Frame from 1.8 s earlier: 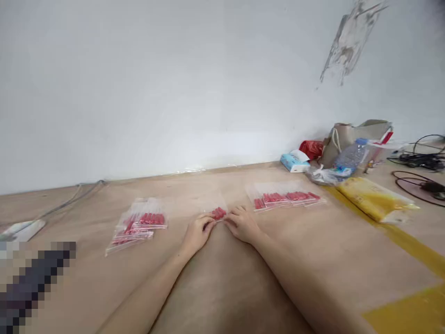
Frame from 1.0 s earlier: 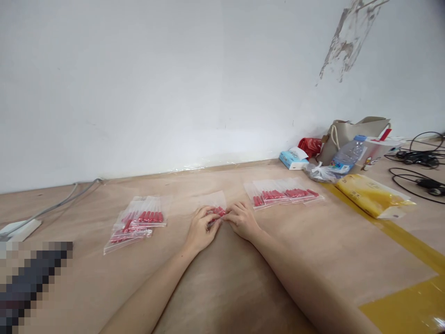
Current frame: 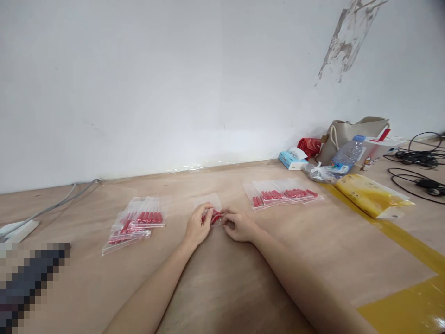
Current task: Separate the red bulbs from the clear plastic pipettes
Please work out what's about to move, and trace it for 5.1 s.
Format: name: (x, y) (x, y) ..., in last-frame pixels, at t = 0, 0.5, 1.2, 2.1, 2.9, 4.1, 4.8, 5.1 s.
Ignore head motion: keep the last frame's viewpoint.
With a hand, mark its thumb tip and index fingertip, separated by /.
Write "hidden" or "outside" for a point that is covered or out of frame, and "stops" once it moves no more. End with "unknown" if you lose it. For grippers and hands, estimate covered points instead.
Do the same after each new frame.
clear zip bag: (211, 208) (210, 220) (209, 220) (208, 221) (210, 222) (210, 217) stops
bunch of red-bulb pipettes: hidden hidden hidden (215, 221) (228, 218) (242, 197) (240, 201) (239, 201)
left hand: (210, 210)/(214, 209) (206, 230)/(212, 224) (206, 229)/(208, 229) (205, 229)/(206, 230) (205, 230)/(206, 231) (204, 227)/(204, 220) stops
right hand: (225, 225)/(223, 228) (227, 215)/(225, 216) (221, 229)/(217, 217) (218, 228)/(219, 220) (228, 225)/(231, 218) (242, 206)/(238, 206) (246, 206)/(237, 204) (247, 208)/(239, 205)

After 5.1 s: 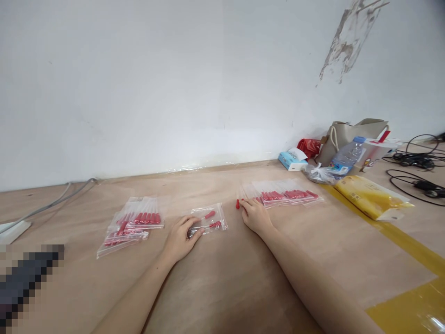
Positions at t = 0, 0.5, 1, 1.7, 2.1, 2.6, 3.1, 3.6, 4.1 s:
clear zip bag: (208, 219) (213, 224) (211, 224) (211, 225) (200, 215) (194, 213) (192, 208) (179, 210) (172, 223)
bunch of red-bulb pipettes: (211, 221) (211, 221) (219, 228) (226, 223) (249, 191) (233, 199) hidden hidden hidden
left hand: (202, 228)/(202, 221) (204, 232)/(209, 223) (205, 232)/(208, 223) (204, 231)/(206, 222) (196, 223)/(191, 218) (199, 227)/(197, 216) (203, 221)/(204, 208) (186, 211)/(185, 204) (151, 207)/(145, 201)
right hand: (246, 208)/(238, 205) (228, 223)/(224, 219) (223, 235)/(223, 227) (224, 232)/(224, 226) (249, 191)/(247, 187) (235, 206)/(225, 201) (230, 209)/(224, 204) (233, 204)/(225, 201) (226, 208)/(224, 208)

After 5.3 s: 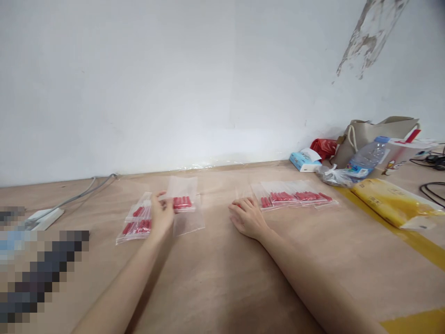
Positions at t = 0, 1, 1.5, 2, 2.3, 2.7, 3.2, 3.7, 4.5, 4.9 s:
clear zip bag: (181, 196) (212, 211) (211, 210) (211, 210) (210, 208) (210, 208) (211, 214) (221, 225) (223, 232) (221, 235)
left hand: (171, 198)/(167, 192) (213, 225)/(215, 227) (213, 227)/(212, 228) (214, 227)/(214, 227) (214, 225)/(218, 225) (213, 222)/(216, 226) (202, 216)/(205, 211) (210, 228)/(217, 215) (212, 245)/(218, 240) (212, 244)/(218, 239)
right hand: (233, 215)/(229, 208) (225, 223)/(226, 224) (225, 224)/(222, 228) (220, 223)/(218, 226) (221, 223)/(217, 226) (218, 223)/(215, 224) (223, 223)/(218, 224) (241, 230)/(242, 234) (239, 242)/(232, 229) (237, 248)/(236, 232)

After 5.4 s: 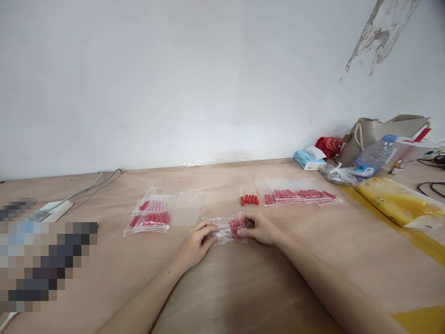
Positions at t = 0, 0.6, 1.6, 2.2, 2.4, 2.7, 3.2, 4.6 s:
bunch of red-bulb pipettes: (238, 225) (268, 200) (258, 196) (258, 196) (258, 196) (258, 196) (258, 196) hidden
bunch of red-bulb pipettes: (233, 233) (233, 233) (233, 233) (233, 232) (234, 232) (237, 232) (246, 224) (254, 194)
right hand: (238, 234)/(238, 229) (274, 198)/(271, 195) (249, 214)/(252, 219) (238, 240)/(239, 232) (241, 239)/(241, 232) (243, 243)/(242, 232) (248, 233)/(245, 227) (255, 194)/(251, 190)

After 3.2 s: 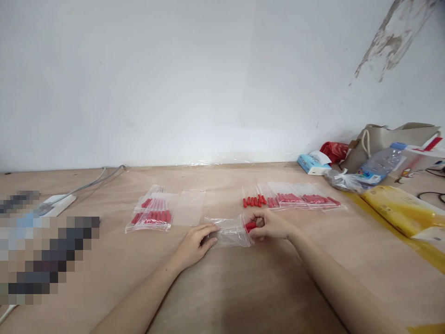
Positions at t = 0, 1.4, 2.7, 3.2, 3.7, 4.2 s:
bunch of red-bulb pipettes: (248, 226) (257, 196) (253, 198) (257, 200) (255, 199) (259, 199)
right hand: (250, 236)/(247, 229) (258, 197)/(253, 192) (253, 202)/(248, 201) (256, 206)/(255, 198) (257, 201)/(255, 199) (257, 200)/(256, 196)

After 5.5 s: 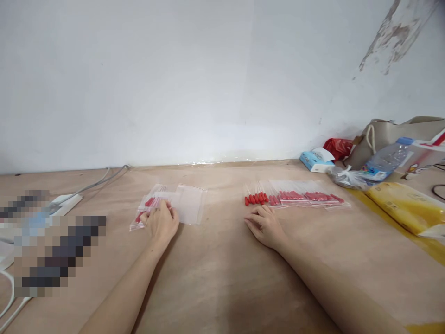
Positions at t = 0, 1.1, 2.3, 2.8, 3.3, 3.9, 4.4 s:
clear zip bag with pipettes: (163, 203) (208, 207) (222, 211) (221, 212) (221, 210) (221, 213) (225, 224)
left hand: (173, 208)/(170, 208) (202, 206)/(193, 194) (220, 226)/(221, 227) (219, 225)/(218, 227) (226, 223)/(229, 225) (220, 218)/(223, 218) (206, 212)/(207, 202)
right hand: (248, 220)/(245, 220) (246, 222)/(243, 213) (233, 222)/(233, 226) (234, 223)/(230, 225) (233, 223)/(231, 226) (234, 226)/(229, 229) (246, 226)/(246, 229)

